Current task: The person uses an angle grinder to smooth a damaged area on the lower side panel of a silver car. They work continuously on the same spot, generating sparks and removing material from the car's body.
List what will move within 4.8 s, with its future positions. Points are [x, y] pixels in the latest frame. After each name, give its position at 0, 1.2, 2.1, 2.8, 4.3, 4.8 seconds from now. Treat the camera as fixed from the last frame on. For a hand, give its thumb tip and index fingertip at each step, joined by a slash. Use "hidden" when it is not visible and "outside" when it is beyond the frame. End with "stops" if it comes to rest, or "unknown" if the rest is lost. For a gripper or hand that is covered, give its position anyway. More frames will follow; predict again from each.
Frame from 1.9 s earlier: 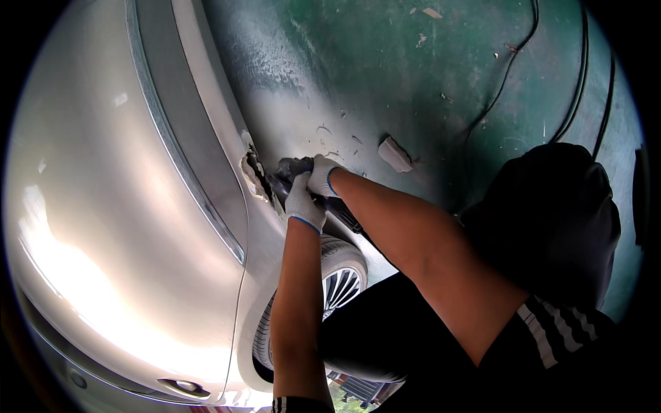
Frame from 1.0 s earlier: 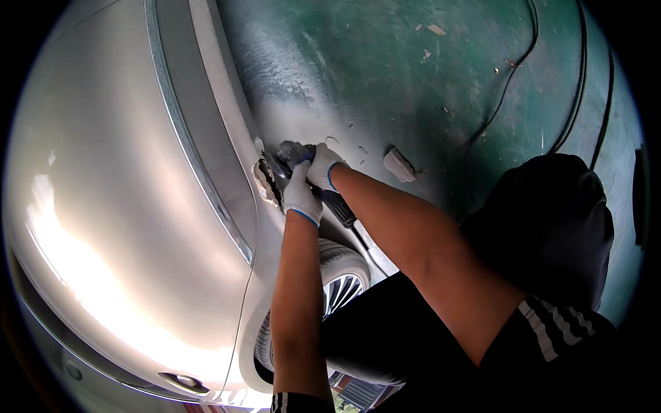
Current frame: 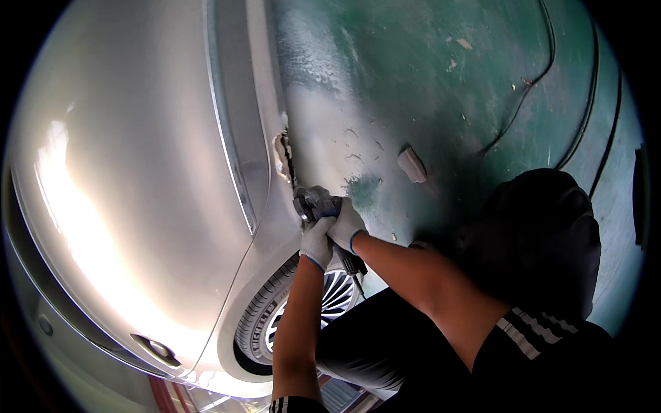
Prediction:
blue and black angle grinder: [329, 220] [325, 183] [327, 165] [375, 155] [325, 234] [314, 234]
left hand: [331, 219]/[331, 208] [330, 192]/[339, 174] [325, 171]/[342, 150] [365, 158]/[384, 150] [335, 270]/[335, 255] [337, 242]/[329, 235]
right hand: [324, 223]/[340, 204] [338, 195]/[338, 162] [345, 177]/[338, 146] [363, 156]/[378, 134] [326, 210]/[325, 209] [305, 222]/[314, 219]

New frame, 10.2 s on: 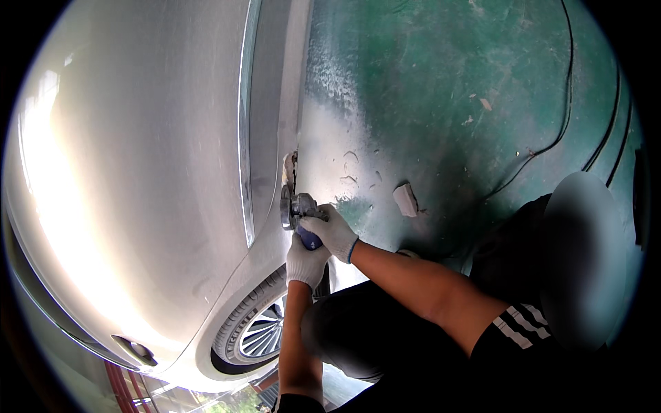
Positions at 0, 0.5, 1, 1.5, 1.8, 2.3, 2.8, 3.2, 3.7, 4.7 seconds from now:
blue and black angle grinder: [308, 233] [309, 232] [308, 231] [310, 230] [330, 221] [321, 218] [319, 215] [321, 205] [323, 199] [324, 199]
left hand: [332, 242]/[309, 236] [332, 239]/[310, 232] [331, 238]/[308, 231] [335, 237]/[309, 228] [350, 238]/[313, 220] [340, 233]/[306, 219] [340, 231]/[307, 218] [340, 224]/[307, 211] [342, 219]/[309, 206] [342, 219]/[311, 205]
right hand: [300, 221]/[310, 215] [301, 219]/[310, 212] [300, 219]/[309, 212] [305, 215]/[309, 211] [330, 209]/[317, 210] [321, 197]/[307, 204] [318, 194]/[305, 203] [319, 186]/[306, 196] [323, 179]/[309, 188] [322, 178]/[310, 187]

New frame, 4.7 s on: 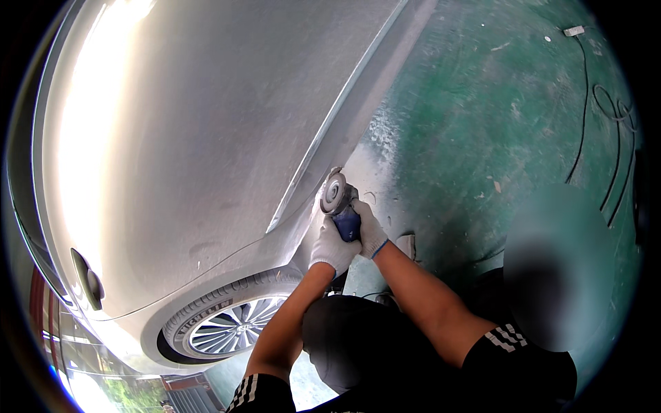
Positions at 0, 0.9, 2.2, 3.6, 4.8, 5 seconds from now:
blue and black angle grinder: [346, 219] [347, 212] [355, 204] stops
left hand: [357, 241]/[330, 221] [360, 234]/[332, 208] [368, 227]/[343, 203] [365, 228]/[341, 207] [366, 224]/[342, 203] [368, 224]/[344, 203]
right hand: [352, 200]/[337, 205] [357, 191]/[341, 196] [366, 181]/[349, 186] [360, 185]/[346, 189] [361, 180]/[346, 185] [362, 180]/[348, 185]

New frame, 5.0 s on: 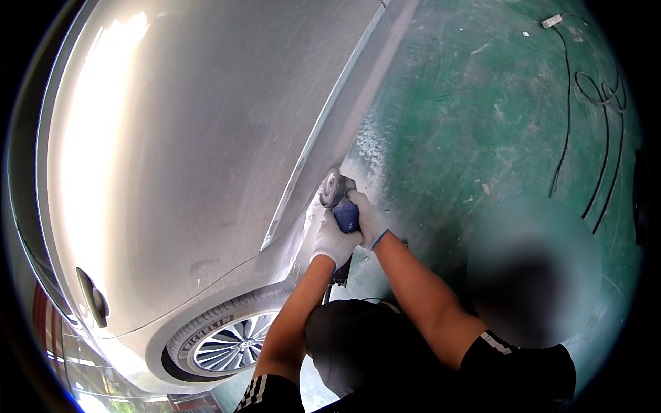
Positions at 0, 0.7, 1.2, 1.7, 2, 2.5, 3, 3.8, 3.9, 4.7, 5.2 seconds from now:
blue and black angle grinder: [345, 213] [349, 224] [346, 222] [337, 222] [334, 223] [335, 225] [337, 230] [338, 219] [337, 222] [341, 220] [339, 216]
left hand: [361, 233]/[337, 215] [357, 248]/[337, 227] [363, 241]/[349, 226] [356, 238]/[346, 224] [351, 239]/[341, 225] [352, 239]/[342, 224] [351, 241]/[346, 220] [353, 238]/[341, 226] [351, 238]/[339, 226] [356, 237]/[343, 223] [354, 233]/[342, 220]
right hand: [352, 191]/[340, 198] [362, 203]/[346, 209] [350, 196]/[354, 204] [335, 200]/[353, 206] [333, 201]/[349, 208] [331, 203]/[350, 210] [328, 209]/[351, 210] [340, 197]/[347, 204] [340, 197]/[345, 205] [340, 195]/[349, 202] [340, 191]/[348, 199]

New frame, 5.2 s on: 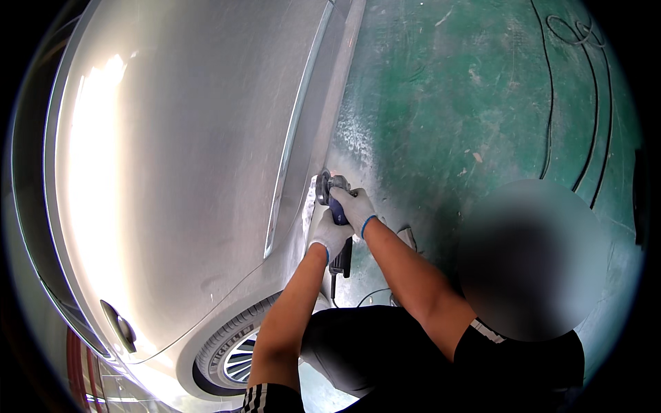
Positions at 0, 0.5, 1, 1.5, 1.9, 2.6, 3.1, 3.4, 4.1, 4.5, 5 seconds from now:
left hand: [355, 227]/[342, 217] [356, 240]/[346, 227] [355, 231]/[343, 209] [358, 230]/[343, 212] [355, 229]/[325, 204] [359, 230]/[327, 206] [353, 230]/[326, 208] [353, 230]/[322, 205] [352, 230]/[324, 207] [359, 233]/[332, 211] [354, 233]/[328, 212]
right hand: [334, 189]/[345, 196] [334, 201]/[348, 209] [325, 201]/[349, 198] [341, 188]/[347, 193] [346, 182]/[331, 192] [345, 183]/[331, 194] [343, 184]/[330, 194] [344, 181]/[327, 194] [341, 182]/[325, 192] [348, 186]/[332, 194] [343, 187]/[328, 196]

